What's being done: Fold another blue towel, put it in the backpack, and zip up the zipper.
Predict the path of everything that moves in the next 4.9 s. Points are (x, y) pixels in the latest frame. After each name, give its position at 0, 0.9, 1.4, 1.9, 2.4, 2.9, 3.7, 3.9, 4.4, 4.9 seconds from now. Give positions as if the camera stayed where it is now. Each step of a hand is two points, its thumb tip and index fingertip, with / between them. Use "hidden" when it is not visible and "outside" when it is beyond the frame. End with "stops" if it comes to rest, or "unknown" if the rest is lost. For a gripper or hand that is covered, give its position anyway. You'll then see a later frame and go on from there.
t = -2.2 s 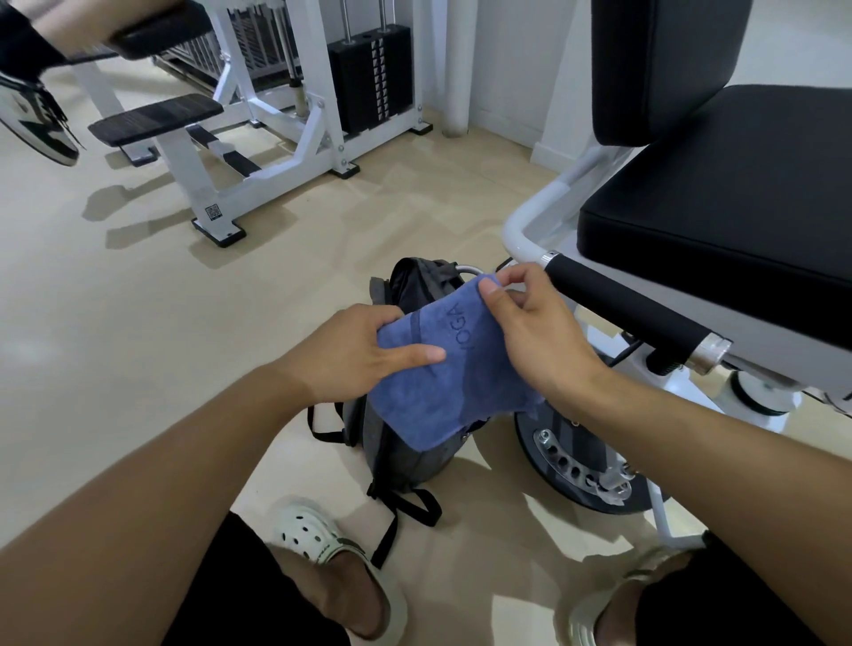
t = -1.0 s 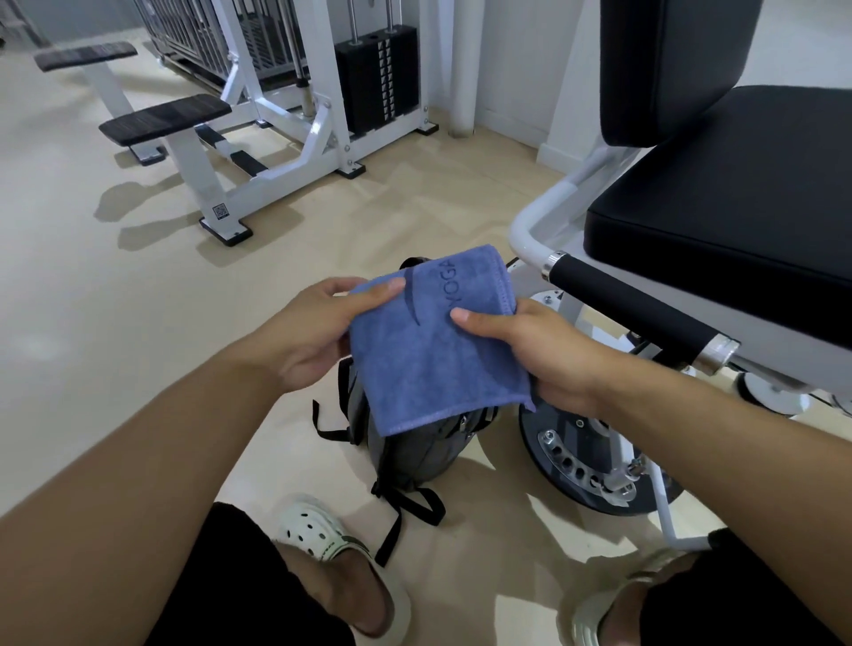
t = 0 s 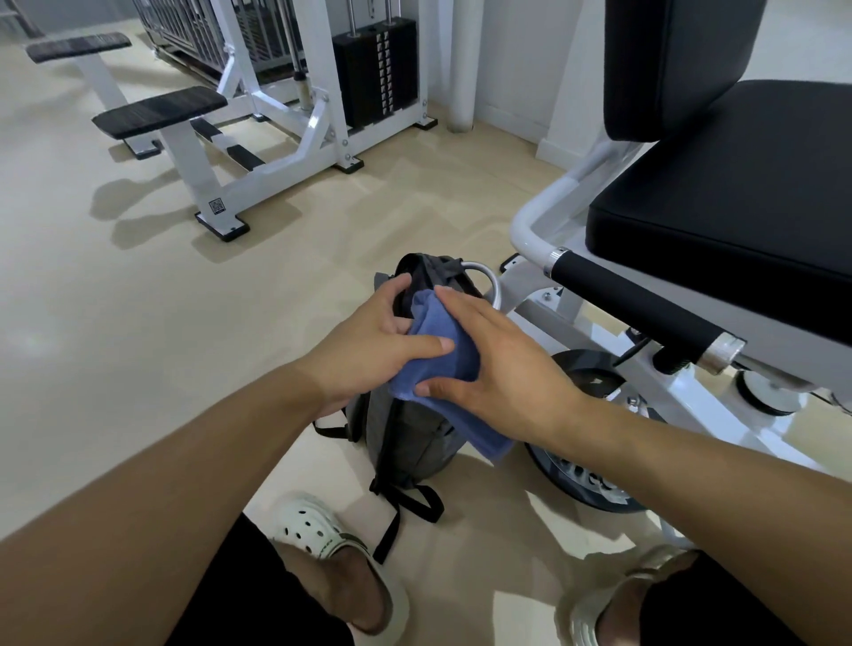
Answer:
blue towel: (446, 373) (465, 399) (449, 358) (458, 321) (451, 335) (427, 400) (430, 349) (445, 365) (526, 474) (526, 474)
gray backpack: (410, 400) (410, 400) (410, 400) (402, 359) (419, 374) (424, 379) (436, 384) (445, 392) (452, 427) (472, 454)
left hand: (445, 342)/(414, 280) (437, 339)/(435, 329) (416, 313)/(418, 309) (406, 295)/(374, 301) (419, 378)/(409, 370) (395, 372)/(390, 406) (394, 341)/(411, 347) (409, 343)/(419, 343) (450, 392)/(431, 376) (490, 470)/(456, 465)
right hand: (414, 379)/(436, 284) (425, 377)/(430, 293) (441, 380)/(439, 296) (471, 336)/(469, 278) (459, 356)/(465, 292) (436, 422)/(432, 365) (447, 372)/(450, 319) (470, 409)/(452, 353) (472, 335)/(445, 305) (444, 372)/(452, 374)

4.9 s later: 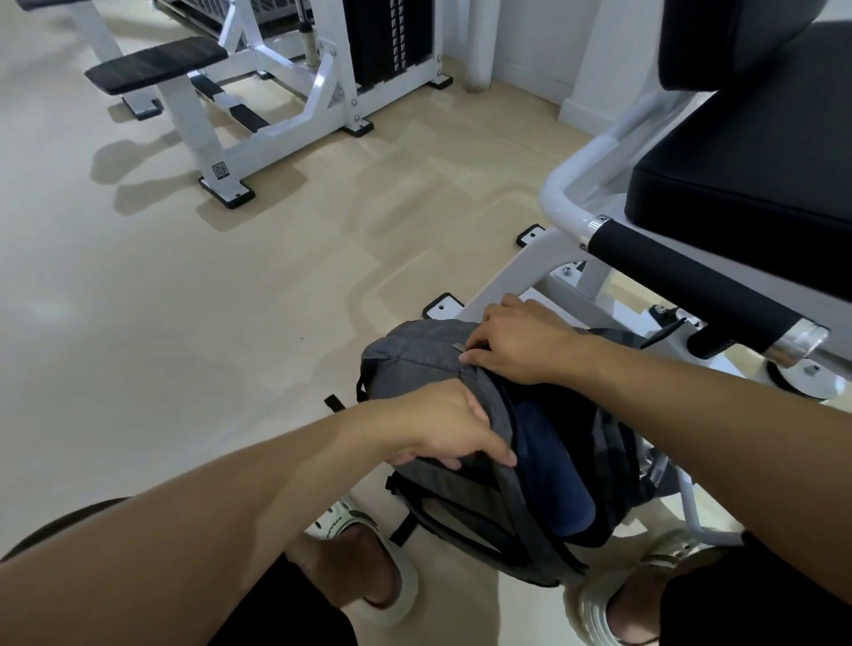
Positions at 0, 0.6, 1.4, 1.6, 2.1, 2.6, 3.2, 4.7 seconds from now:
gray backpack: (495, 446) (497, 445) (501, 447) (473, 422) (473, 410) (454, 375) (450, 379) (419, 351)
left hand: (510, 458)/(475, 454) (518, 443)/(484, 442) (454, 352)/(456, 364) (394, 325)/(406, 328) (447, 321)/(454, 337) (442, 299)/(428, 343) (446, 305)/(446, 337) (440, 319)/(437, 338)
right hand: (461, 352)/(468, 353) (476, 326)/(469, 326) (447, 335)/(445, 334) (459, 310)/(454, 311) (467, 312)/(461, 312) (467, 313)/(457, 313) (465, 319)/(455, 320) (485, 403)/(472, 405)

